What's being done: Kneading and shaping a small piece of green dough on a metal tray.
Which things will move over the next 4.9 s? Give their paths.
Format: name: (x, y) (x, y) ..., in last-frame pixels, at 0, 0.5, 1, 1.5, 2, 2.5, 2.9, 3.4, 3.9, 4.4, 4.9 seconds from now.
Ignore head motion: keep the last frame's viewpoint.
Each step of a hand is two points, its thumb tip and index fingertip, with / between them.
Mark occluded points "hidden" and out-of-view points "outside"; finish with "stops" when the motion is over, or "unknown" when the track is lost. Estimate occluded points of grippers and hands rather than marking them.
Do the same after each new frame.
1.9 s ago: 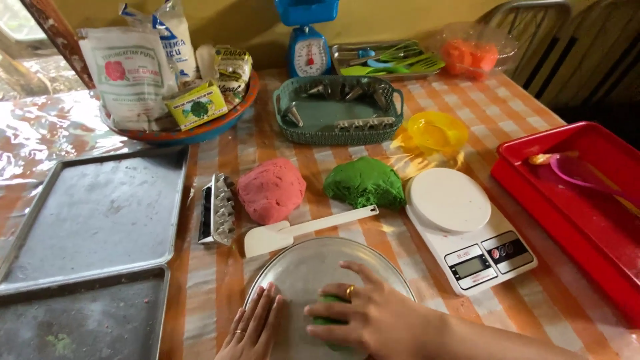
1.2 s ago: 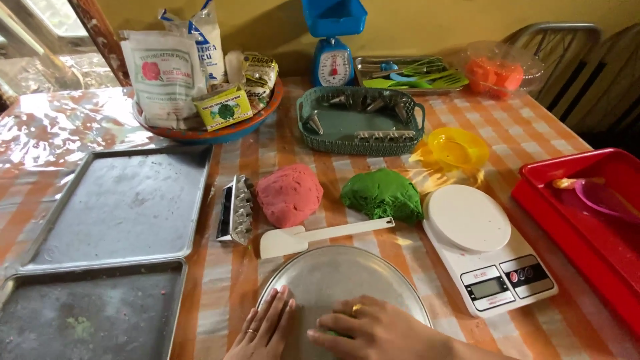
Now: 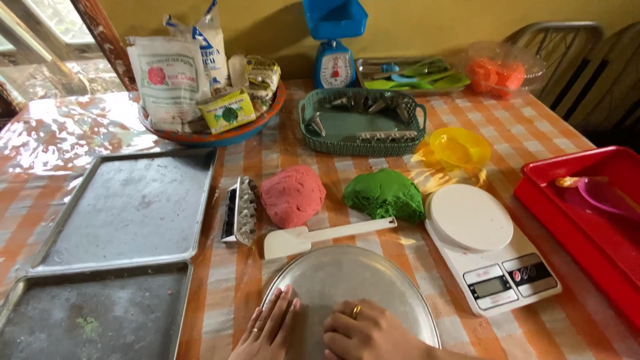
small green dough ball: (348, 332) (350, 339) (352, 347) (336, 339) (350, 319) (341, 336) (344, 334) (352, 345) (360, 356) (342, 329) (367, 337)
left hand: (303, 346)/(296, 301) (315, 357)/(297, 300) (300, 342)/(297, 302) (291, 346)/(298, 304) (298, 341)/(299, 301) (289, 340)/(295, 302) (289, 342)/(297, 303) (293, 344)/(300, 302) (290, 341)/(299, 303) (287, 340)/(295, 302) (294, 346)/(300, 301)
right hand: (321, 349)/(332, 341) (328, 338)/(328, 337) (326, 355)/(332, 345) outside (331, 341)/(325, 319) (326, 356)/(317, 348) (325, 359)/(334, 355) (330, 359)/(338, 355) outside/(337, 352) outside/(315, 324) (348, 303)/(348, 270)

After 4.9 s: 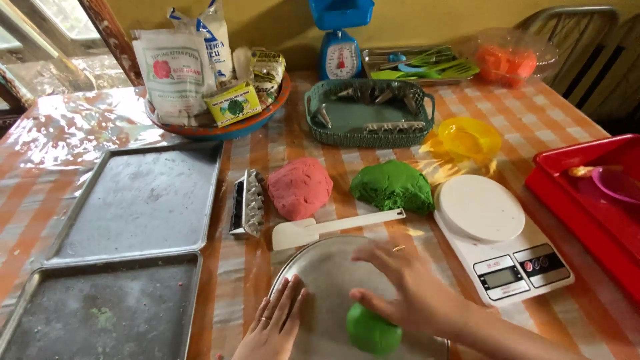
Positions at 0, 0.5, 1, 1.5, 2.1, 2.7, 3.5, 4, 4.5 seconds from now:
small green dough ball: (373, 328) (371, 326) (367, 310) (340, 299) (345, 318) (339, 316) (328, 319) (339, 321) (342, 317)
left hand: (300, 336)/(306, 292) (300, 332)/(304, 294) (301, 337)/(305, 293) outside/(304, 291) outside/(304, 288) outside/(306, 293) (295, 314)/(299, 295) (303, 333)/(303, 294) (295, 335)/(304, 293)
right hand: (354, 294)/(354, 262) (351, 345)/(357, 319) (349, 334)/(348, 294) (353, 341)/(331, 280) (356, 339)/(341, 300) (355, 335)/(344, 306) (339, 314)/(339, 315) (354, 311)/(335, 299) (366, 313)/(331, 285)

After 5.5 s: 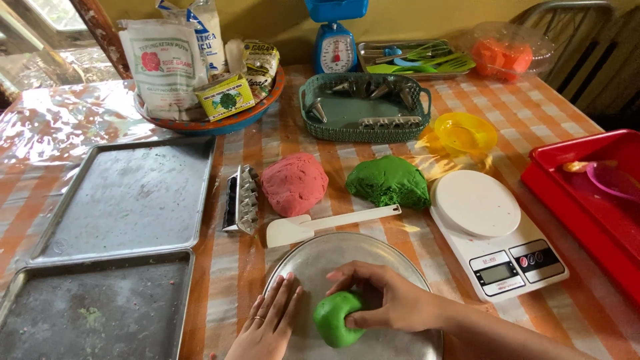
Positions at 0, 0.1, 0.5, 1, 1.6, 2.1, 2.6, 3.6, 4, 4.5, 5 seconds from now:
small green dough ball: (339, 319) (339, 319) (344, 323) (362, 315) (353, 326) (365, 331) (368, 316) (365, 318) (356, 311) (344, 311) (342, 307)
left hand: (290, 331)/(300, 290) (289, 333)/(300, 290) (286, 332)/(300, 293) (297, 335)/(303, 296) (311, 348)/(304, 295) outside/(302, 291) outside/(301, 291) outside/(302, 290) outside/(298, 288) stops
right hand: (346, 325)/(328, 280) (346, 317)/(324, 279) (348, 345)/(316, 284) (340, 334)/(339, 314) (339, 345)/(327, 341) (334, 347)/(342, 340) (344, 329)/(348, 310) (352, 335)/(342, 317) (361, 336)/(337, 306) (334, 347)/(325, 298) (343, 330)/(321, 293)

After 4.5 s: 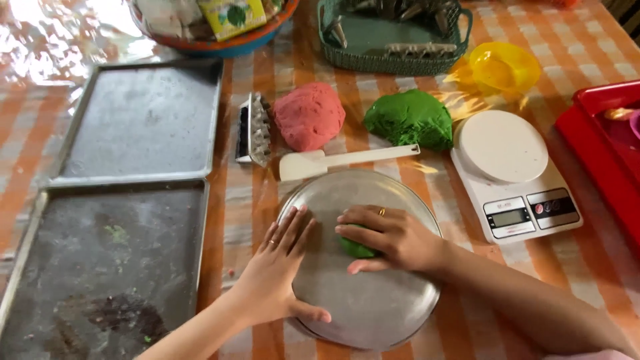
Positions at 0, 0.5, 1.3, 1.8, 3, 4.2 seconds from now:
small green dough ball: (359, 242) (358, 239) (365, 240) (360, 236) (350, 228) (349, 231)
right hand: (347, 273)/(341, 230) (357, 259)/(338, 224) (374, 271)/(340, 216) (366, 272)/(341, 206) (355, 248)/(344, 227) (361, 230)/(345, 209)

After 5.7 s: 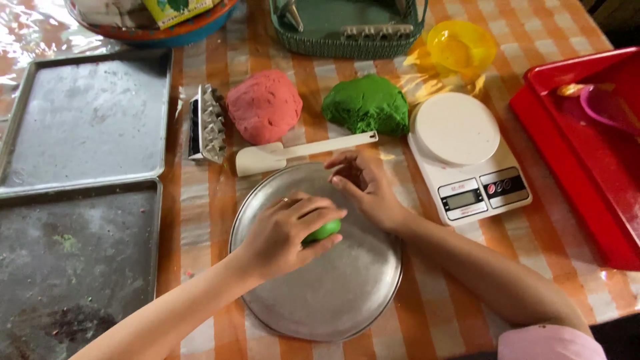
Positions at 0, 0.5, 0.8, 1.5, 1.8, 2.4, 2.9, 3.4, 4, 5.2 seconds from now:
small green dough ball: (320, 228) (304, 233) (309, 242) (314, 236) (318, 240) (326, 249) (308, 247) (306, 231) (306, 227) (302, 237)
left hand: (340, 233)/(340, 218) (328, 229)/(326, 234) (337, 250)/(329, 235) (347, 248)/(343, 227) (322, 249)/(323, 249) (327, 281)/(326, 223) (317, 278)/(311, 231) (298, 248)/(298, 213) (304, 255)/(293, 218) (303, 255)/(296, 231)
right hand: (335, 180)/(331, 160) (327, 186)/(322, 175) (327, 185)/(322, 181) (327, 188)/(322, 186) (327, 189)/(322, 188) (311, 280)/(299, 207) (306, 278)/(302, 223) (306, 259)/(296, 210) (310, 258)/(304, 199) (304, 242)/(301, 234)

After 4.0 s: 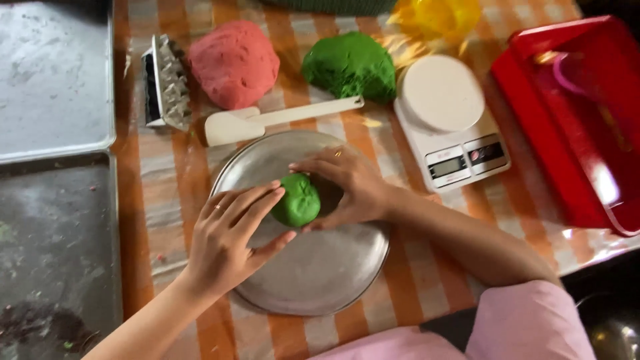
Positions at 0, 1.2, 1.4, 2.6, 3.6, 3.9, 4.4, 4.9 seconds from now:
small green dough ball: (296, 200) (291, 211) (289, 210) (293, 209) (292, 210) (292, 213) (295, 211) (284, 201)
left hand: (294, 231)/(282, 191) (291, 231)/(284, 204) (292, 229)/(280, 204) (283, 222)/(285, 182) (284, 221)/(287, 182) (285, 223)/(286, 183) (296, 228)/(271, 196) (291, 229)/(271, 181)
right hand: (300, 233)/(292, 169) (295, 217)/(292, 208) (299, 211)/(296, 210) (313, 200)/(300, 194) (302, 205)/(299, 202) (294, 210)/(298, 209) (303, 251)/(291, 185) (311, 228)/(284, 169)

